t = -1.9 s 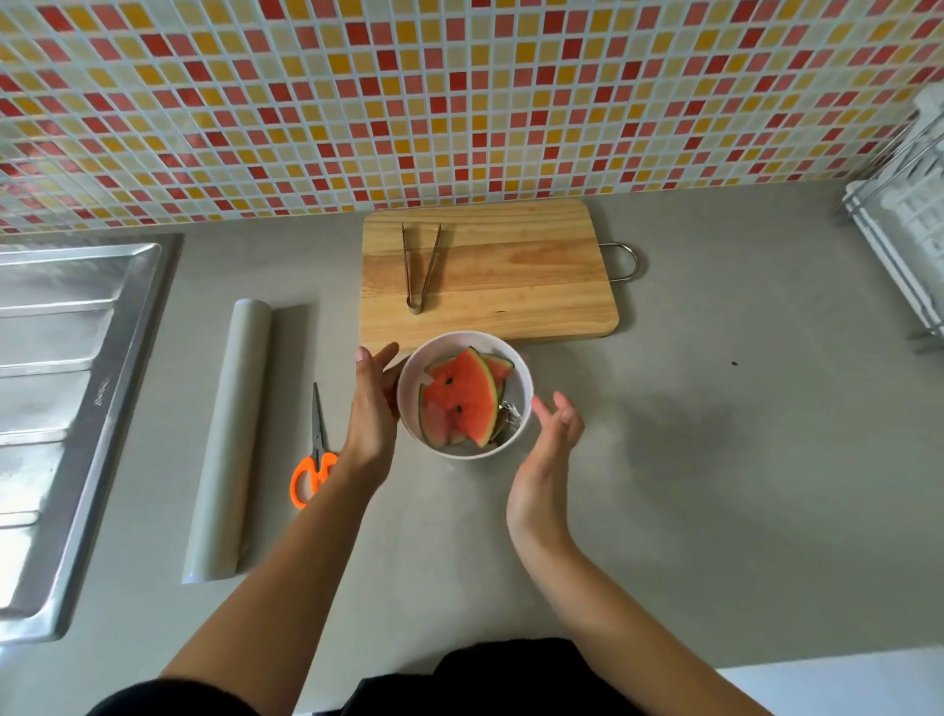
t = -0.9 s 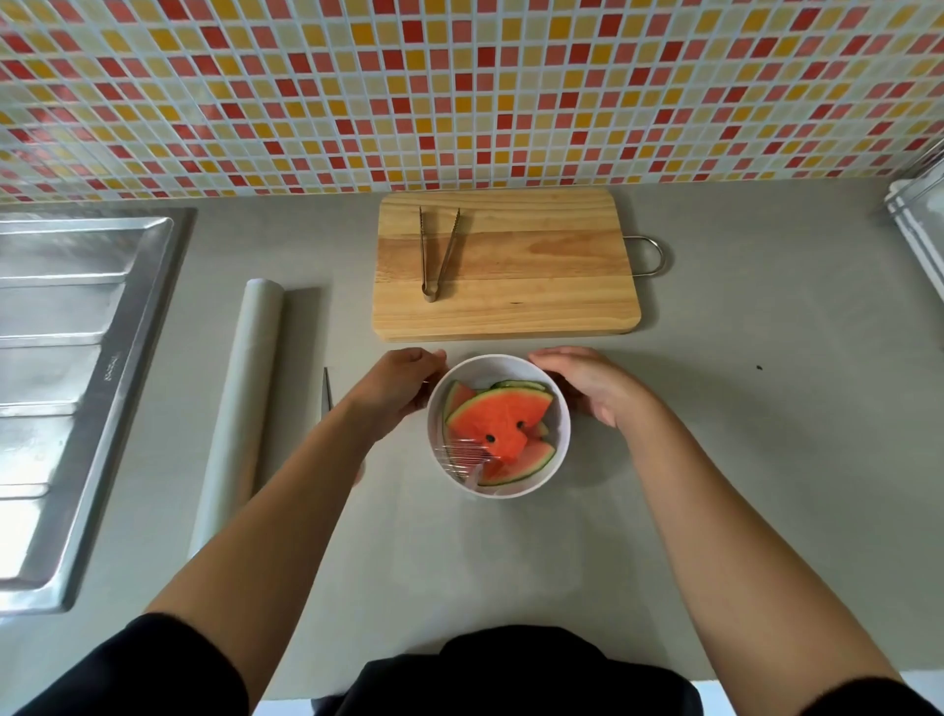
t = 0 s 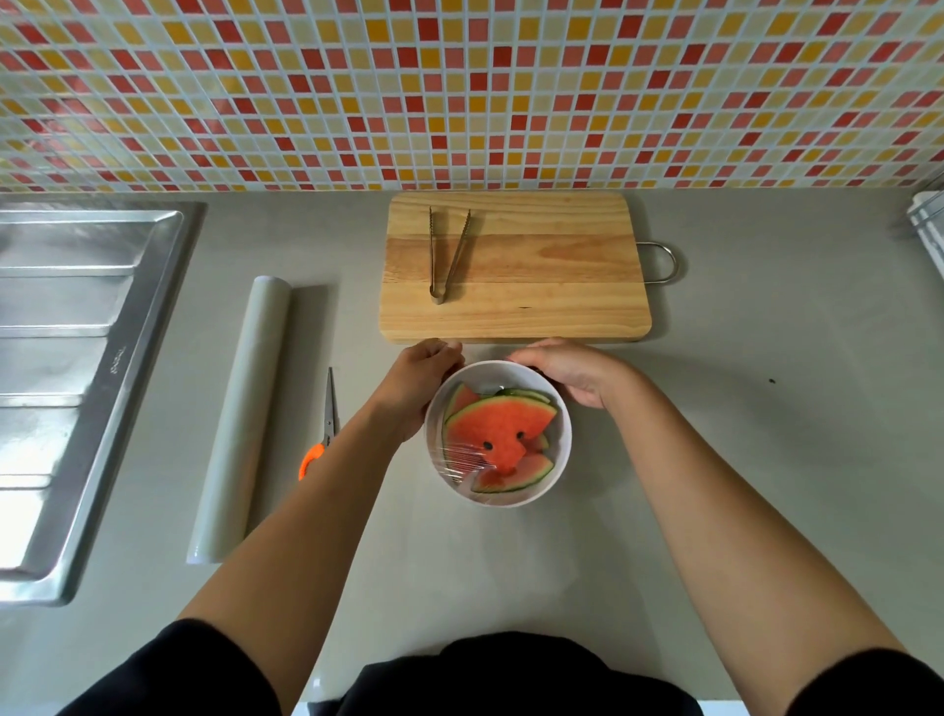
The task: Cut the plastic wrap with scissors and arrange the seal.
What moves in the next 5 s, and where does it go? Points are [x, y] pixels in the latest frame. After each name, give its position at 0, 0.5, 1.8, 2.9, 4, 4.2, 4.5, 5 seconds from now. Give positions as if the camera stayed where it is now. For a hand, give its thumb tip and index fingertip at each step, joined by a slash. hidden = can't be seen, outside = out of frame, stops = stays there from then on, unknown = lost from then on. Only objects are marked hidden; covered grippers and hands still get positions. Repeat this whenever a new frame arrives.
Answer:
left hand: [460, 342]/[468, 374] [467, 358]/[466, 368] [462, 343]/[469, 367] [460, 341]/[466, 369] [464, 374]/[479, 391] [461, 391]/[483, 393] [459, 385]/[467, 391] [404, 365]/[403, 363]
right hand: [504, 366]/[502, 385] [505, 381]/[503, 380] [536, 378]/[541, 391] [572, 336]/[554, 352] [567, 388]/[556, 394] [569, 395]/[558, 388] [572, 404]/[583, 391] [627, 406]/[633, 376]

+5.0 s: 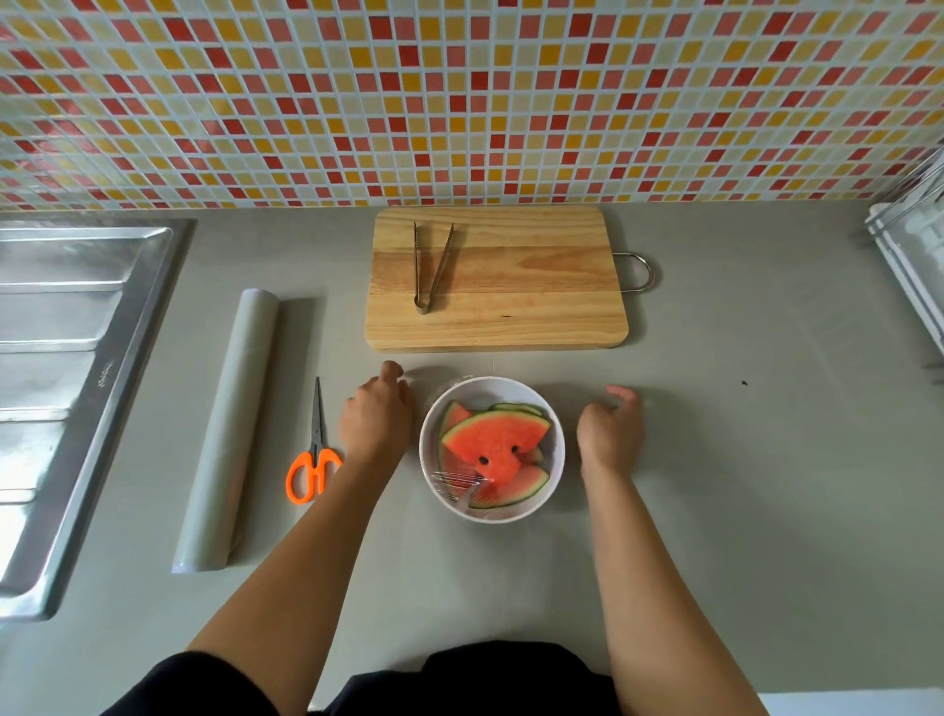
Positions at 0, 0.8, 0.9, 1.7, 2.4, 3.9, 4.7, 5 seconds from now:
bowl of watermelon slices: [491, 449] [492, 447] [492, 448] [495, 452] [498, 449] [503, 444] [505, 411] [503, 423]
clear plastic wrap sheet: [491, 446] [492, 448] [493, 449] [496, 453] [498, 449] [503, 444] [505, 411] [503, 423]
left hand: [390, 373]/[389, 371] [425, 375]/[437, 354] [424, 373]/[438, 358] [429, 370]/[479, 375] [418, 369]/[468, 371] [423, 369]/[483, 384] [429, 339]/[484, 345] [434, 352]/[485, 354]
right hand: [606, 409]/[612, 381] [559, 381]/[534, 354] [564, 378]/[534, 356] [566, 378]/[514, 382] [599, 374]/[547, 359] [591, 389]/[532, 395] [613, 358]/[529, 364] [592, 351]/[520, 353]

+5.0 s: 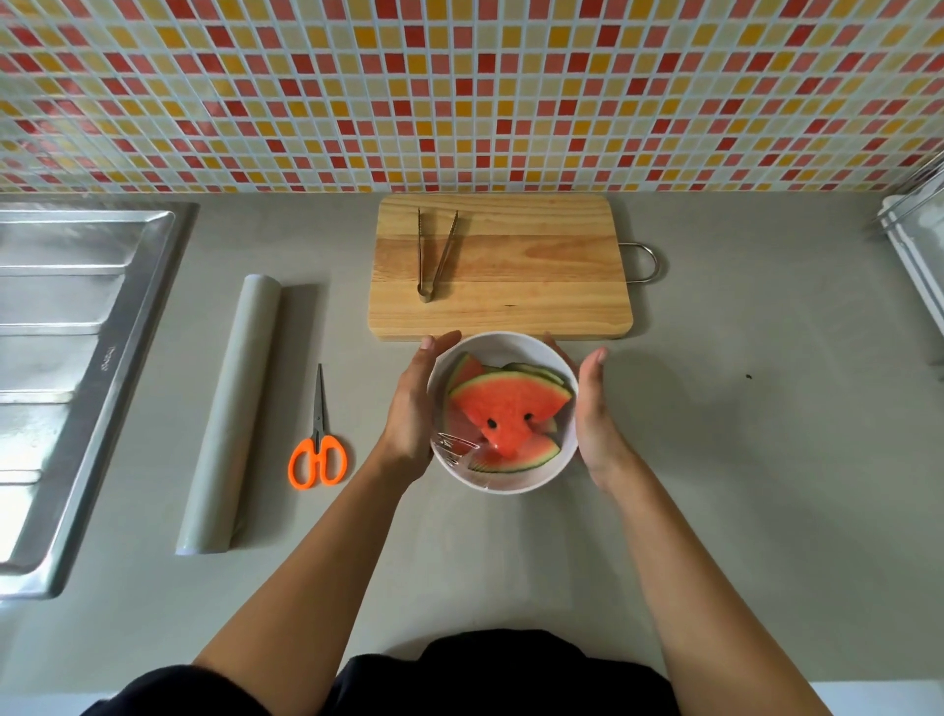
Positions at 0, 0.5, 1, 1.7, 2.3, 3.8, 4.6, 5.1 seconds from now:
bowl of watermelon slices: [504, 412] [498, 411] [498, 416] [501, 399] [517, 424] [508, 409] [503, 404] [492, 391]
clear plastic wrap sheet: [504, 412] [498, 411] [498, 416] [501, 399] [517, 424] [508, 409] [503, 405] [492, 391]
left hand: [437, 340]/[488, 343] [435, 347]/[467, 353] [431, 338]/[478, 358] [389, 360]/[438, 350] [440, 358]/[485, 354] [414, 370]/[464, 351] [424, 437]/[442, 410] [405, 402]/[437, 381]
right hand: [596, 342]/[523, 342] [592, 332]/[529, 354] [574, 374]/[561, 383] [607, 360]/[549, 363] [570, 337]/[513, 345] [599, 359]/[539, 346] [498, 481]/[559, 362] [483, 464]/[551, 353]

